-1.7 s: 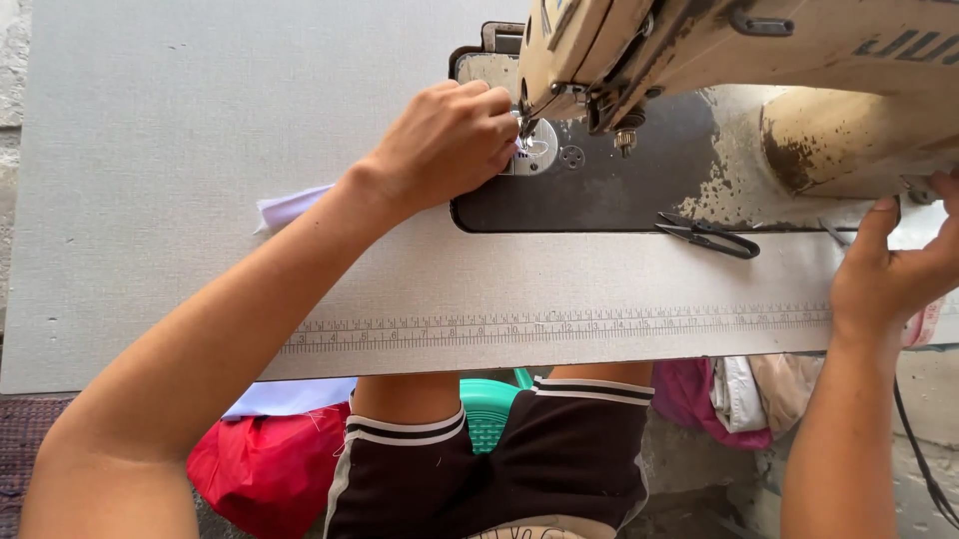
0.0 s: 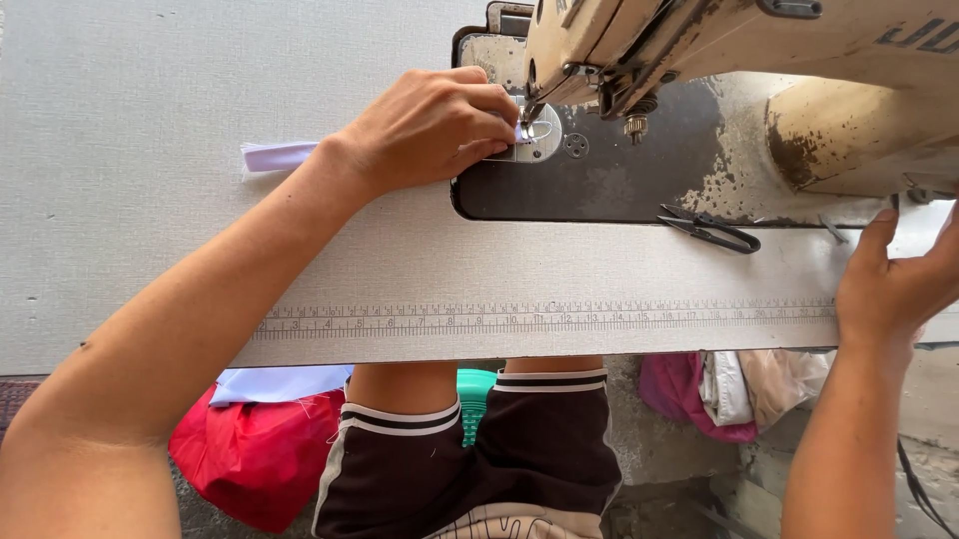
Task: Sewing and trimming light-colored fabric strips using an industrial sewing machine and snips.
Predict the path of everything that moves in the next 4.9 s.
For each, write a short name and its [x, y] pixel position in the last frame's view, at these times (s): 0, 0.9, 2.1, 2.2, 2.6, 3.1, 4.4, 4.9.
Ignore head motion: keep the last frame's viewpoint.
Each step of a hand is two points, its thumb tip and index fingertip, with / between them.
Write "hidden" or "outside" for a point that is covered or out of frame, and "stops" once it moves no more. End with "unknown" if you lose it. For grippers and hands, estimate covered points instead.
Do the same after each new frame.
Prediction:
pale lavender fabric strip: [294, 156] [295, 153] [295, 141] [295, 133] [300, 126] [311, 119] [526, 250] [521, 243]
left hand: [506, 147]/[514, 142] [509, 137]/[514, 140] [508, 130]/[513, 132] [507, 129]/[512, 132] [506, 135]/[512, 137] [497, 129]/[494, 130] [521, 251]/[515, 203] [521, 257]/[524, 195]
right hand: [894, 212]/outside [891, 215]/outside [880, 222]/[883, 211] [879, 226]/[884, 210] [892, 222]/[935, 200] [913, 221]/outside [526, 319]/[519, 293] [503, 327]/[514, 290]

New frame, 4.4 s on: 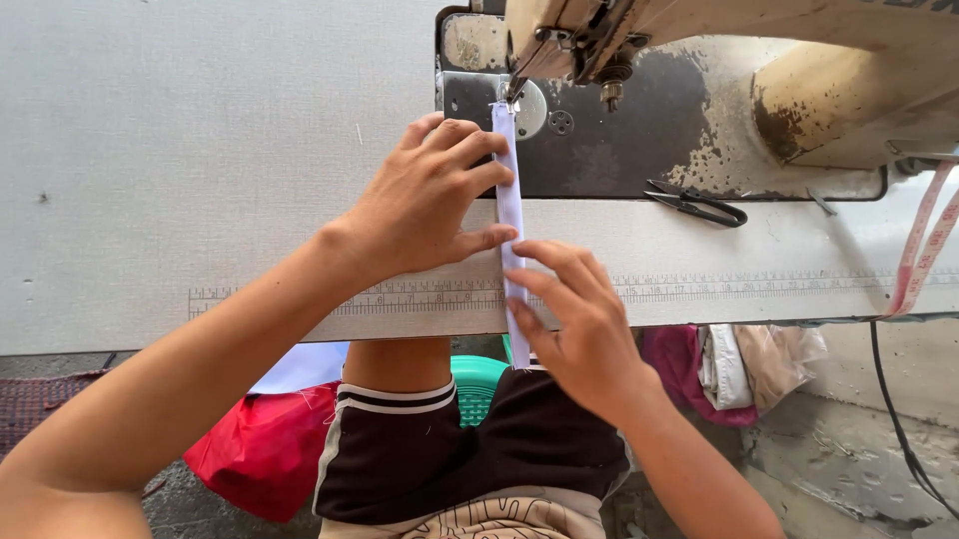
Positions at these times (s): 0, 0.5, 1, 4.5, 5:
pale lavender fabric strip: [511, 232] [505, 225] [506, 214] [475, 60] [505, 59]
right hand: [512, 299]/[504, 273] [490, 308]/[500, 272] [491, 307]/[500, 272] [485, 227]/[503, 175] [502, 209]/[523, 216]

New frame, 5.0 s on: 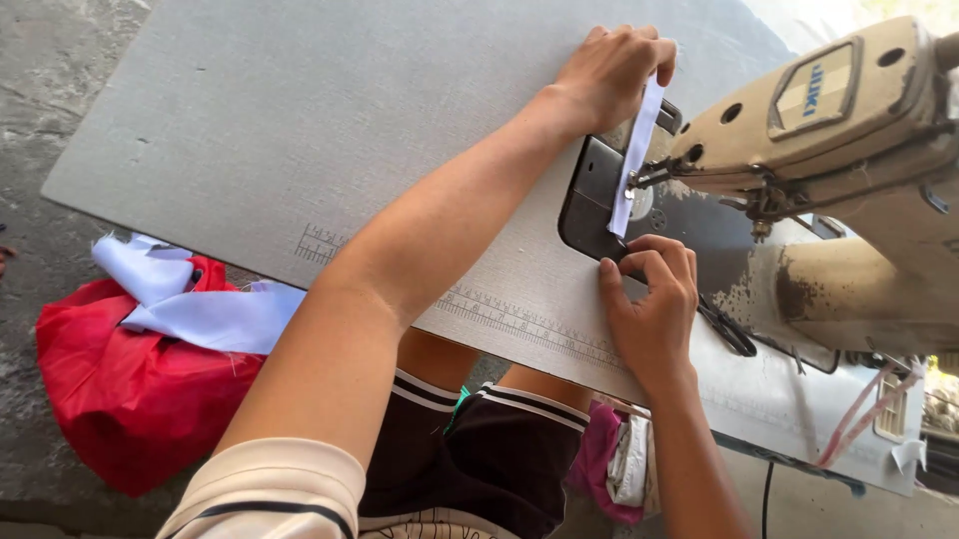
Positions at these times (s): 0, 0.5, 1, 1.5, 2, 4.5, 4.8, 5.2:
pale lavender fabric strip: [638, 147] [657, 142] [685, 134] stops
black thread snips: [725, 325] [725, 325] [725, 325] [725, 325] [739, 323] [806, 274] stops
right hand: [607, 263]/[618, 276] [642, 253]/[640, 269] [655, 257]/[649, 271] [700, 228]/[682, 209] [741, 320]/[769, 291] [804, 364]/[840, 351] [749, 220]/[743, 225] [680, 191]/[686, 183]

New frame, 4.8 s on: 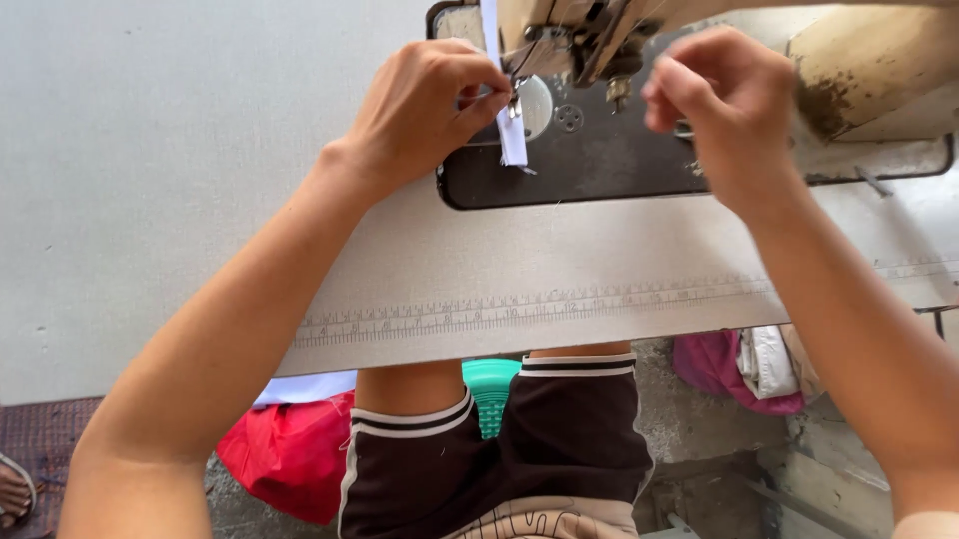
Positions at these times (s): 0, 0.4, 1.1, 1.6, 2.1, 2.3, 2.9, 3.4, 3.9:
pale lavender fabric strip: [493, 45] [493, 45] [493, 45] [482, 6] [473, 11] [476, 11] [493, 140] [501, 108] [501, 108]
left hand: [503, 97]/[501, 102] [507, 93]/[500, 98] [493, 136]/[499, 107] [493, 173]/[504, 152] [496, 166]/[516, 152] [496, 170]/[517, 153] [475, 154]/[489, 146] [522, 159]/[500, 35] [522, 156]/[501, 28]
right hand: [661, 68]/[659, 78] [564, 80]/[568, 67] [534, 144]/[535, 145] [557, 243]/[549, 244] [543, 271]/[534, 276] [573, 150]/[568, 162] [526, 255]/[515, 203] [500, 282]/[503, 212] [501, 281]/[499, 214]

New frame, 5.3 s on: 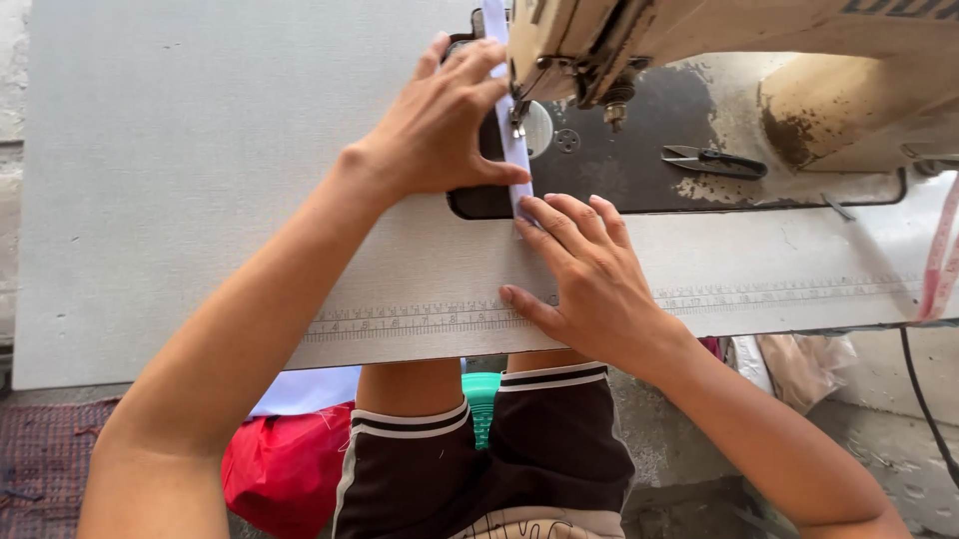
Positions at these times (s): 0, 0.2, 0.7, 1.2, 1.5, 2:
pale lavender fabric strip: [506, 112] [507, 113] [509, 106] [509, 79] stops
left hand: [527, 184]/[510, 77] [529, 190]/[515, 73] [504, 142]/[516, 58] [511, 72]/[502, 49] [521, 159]/[520, 96] [523, 159]/[520, 89]
right hand: [500, 291]/[516, 220] [499, 287]/[517, 223] [490, 285]/[510, 218] [480, 271]/[504, 200] [618, 214]/[626, 182] [846, 200]/[927, 165]

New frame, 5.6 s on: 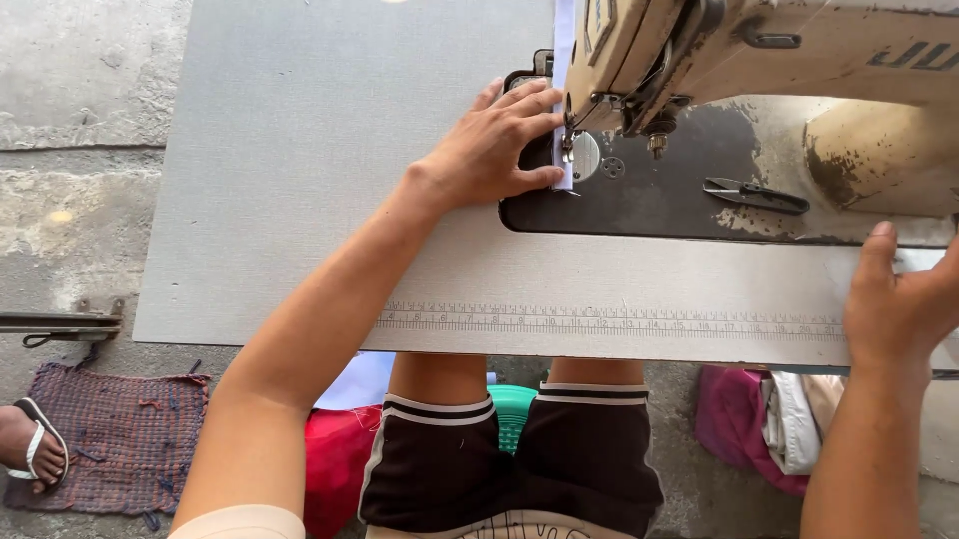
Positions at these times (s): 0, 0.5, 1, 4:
left hand: [563, 178]/[567, 120] [563, 173]/[568, 114] [565, 167]/[569, 111] [566, 102]/[566, 41]

